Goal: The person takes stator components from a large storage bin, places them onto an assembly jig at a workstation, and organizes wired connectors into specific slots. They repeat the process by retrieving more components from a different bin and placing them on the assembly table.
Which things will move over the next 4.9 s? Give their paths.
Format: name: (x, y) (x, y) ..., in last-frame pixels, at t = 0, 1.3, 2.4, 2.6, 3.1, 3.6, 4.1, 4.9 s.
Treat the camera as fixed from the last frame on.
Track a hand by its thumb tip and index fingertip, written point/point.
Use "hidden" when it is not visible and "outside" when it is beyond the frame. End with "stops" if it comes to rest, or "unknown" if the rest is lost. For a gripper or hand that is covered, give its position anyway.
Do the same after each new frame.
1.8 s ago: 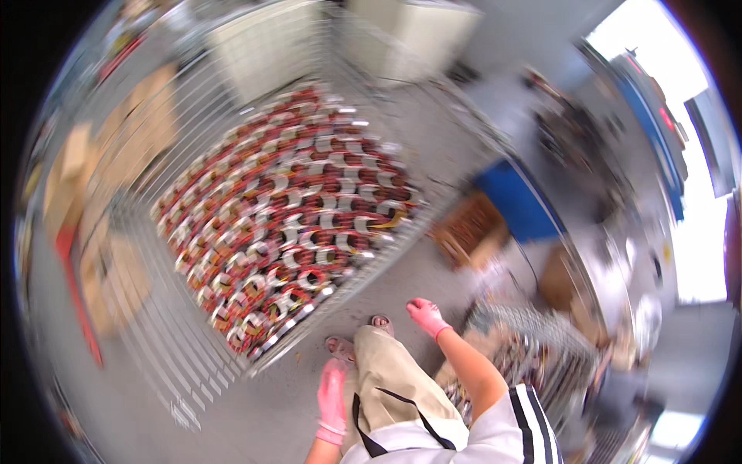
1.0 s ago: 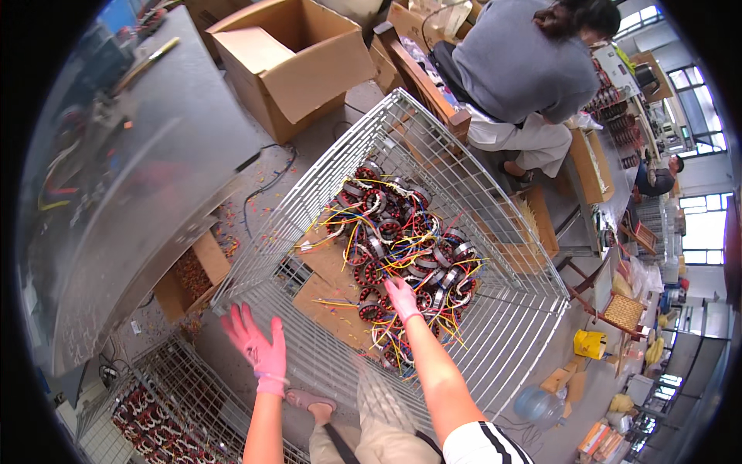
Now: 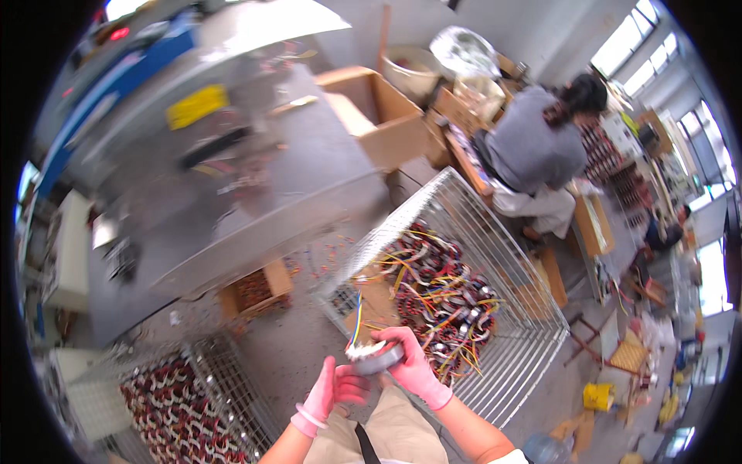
red-wound stator with colored wires: (377, 357) (211, 304) (125, 225) (129, 215) (125, 207) (132, 208) stops
left hand: (329, 355)/(358, 366) (187, 378)/(184, 374) (94, 292)/(96, 287) (103, 280)/(104, 273) (106, 270)/(104, 263) (141, 295)/(133, 273) (110, 271)/(101, 266) (136, 296)/(129, 275)
right hand: (388, 361)/(381, 338) (174, 286)/(190, 278) (107, 228)/(110, 209) (115, 219)/(114, 199) (106, 241)/(117, 243) (114, 242)/(121, 240) stops

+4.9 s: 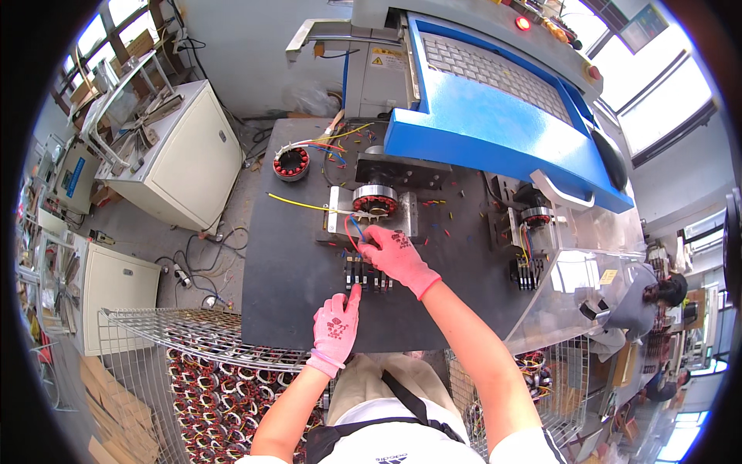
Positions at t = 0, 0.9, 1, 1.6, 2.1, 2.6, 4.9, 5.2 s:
red-wound stator with colored wires: (376, 200) (380, 200) (373, 200) (375, 200) (379, 201) (391, 212) (391, 212) hidden
red-wound stator with colored wires: (537, 216) (537, 216) (537, 216) (537, 216) (537, 216) hidden (531, 368) (472, 453)
clear sliding safety cover with black handle: (582, 273) (582, 273) (582, 273) (582, 273) (582, 273) (552, 248) (370, 269) (370, 269)
left hand: (354, 312)/(356, 287) (361, 264)/(364, 251) (364, 291)/(367, 279) (357, 316)/(351, 289) (350, 309)/(333, 280) (340, 324)/(325, 312) (503, 362)/(517, 343) (436, 444)/(468, 422)
right hand: (362, 246)/(364, 245) (342, 234)/(334, 250) (341, 239)/(337, 250) (358, 256)/(358, 254) (360, 257)/(362, 248) (616, 305)/(618, 298) (532, 336)/(521, 318) (475, 407)/(458, 406)

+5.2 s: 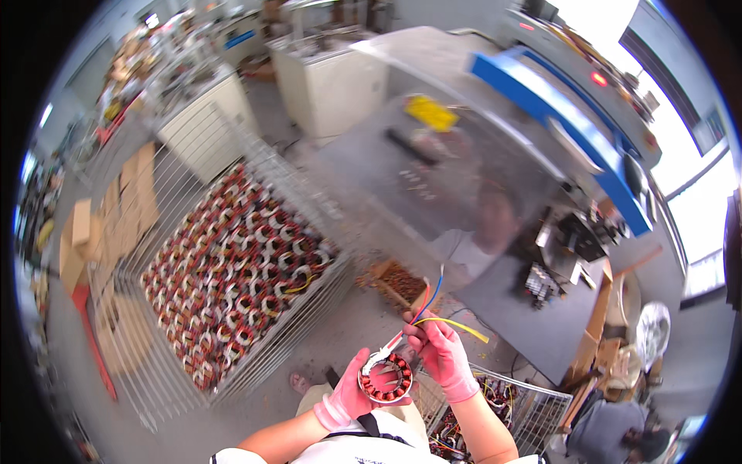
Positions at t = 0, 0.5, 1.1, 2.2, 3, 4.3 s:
red-wound stator with colored wires: (385, 378) (207, 403) (221, 353) (228, 328) hidden hidden
left hand: (362, 348)/(404, 359) (213, 390)/(231, 381) (231, 420)/(241, 411) (254, 418)/(262, 410) (277, 377)/(280, 363) (461, 384)/(467, 360)
right hand: (428, 320)/(414, 313) (221, 401)/(220, 394) (235, 370)/(239, 362) (238, 342)/(237, 332) (440, 390)/(440, 389) (468, 429)/(469, 426)

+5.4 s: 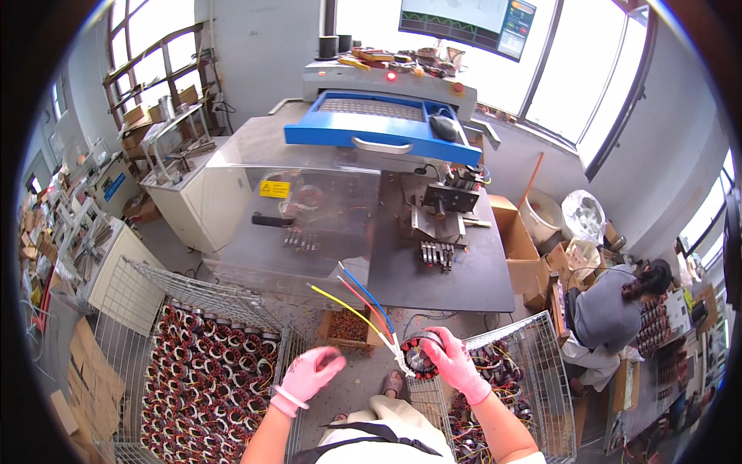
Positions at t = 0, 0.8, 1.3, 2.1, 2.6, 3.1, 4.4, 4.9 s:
red-wound stator with colored wires: (422, 355) (446, 209) (438, 195) (440, 202) (443, 195) (440, 199) stops
left hand: (336, 362)/(329, 349) (411, 260)/(409, 255) (414, 249)/(412, 245) (426, 294)/(426, 277) (365, 203)/(377, 205) (430, 286)/(424, 267) (425, 285)/(419, 266) (420, 294)/(415, 273)
right hand: (421, 343)/(425, 333) (434, 228)/(440, 214) (431, 220)/(433, 217) (430, 245)/(430, 243) (422, 230)/(421, 237) (430, 238)/(432, 241) (425, 243)/(428, 244) (423, 247)/(426, 244)

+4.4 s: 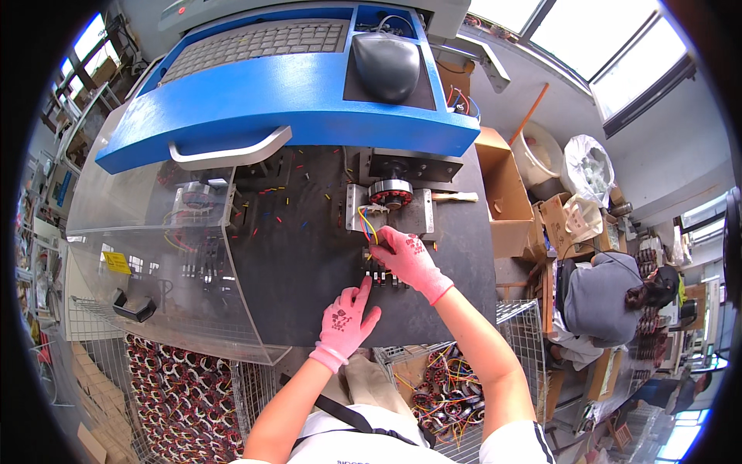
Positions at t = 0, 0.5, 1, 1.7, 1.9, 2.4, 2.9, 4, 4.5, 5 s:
red-wound stator with colored wires: (391, 193) (388, 192) (388, 213) (388, 213) (388, 213) (388, 213) (388, 213) hidden hidden hidden
clear sliding safety cover with black handle: (151, 249) (151, 249) (156, 253) (366, 245) (405, 232) (412, 231) (412, 246) (403, 239) (380, 258) (380, 258)
left hand: (374, 309)/(366, 281) (371, 312)/(363, 283) (369, 360)/(371, 335) (286, 376)/(282, 367) (250, 341)/(245, 334) (363, 211)/(361, 174) (375, 202)/(382, 173) (359, 194)/(359, 167) (194, 322)/(183, 304) (222, 297)/(211, 274)
right hand: (372, 251)/(378, 248) (371, 252)/(376, 246) (275, 358)/(275, 333) (490, 333)/(456, 344) (524, 330)/(494, 339) (534, 334)/(506, 344) (534, 339)/(506, 346) (536, 340)/(504, 337) (261, 390)/(254, 377) (175, 246)/(184, 229)

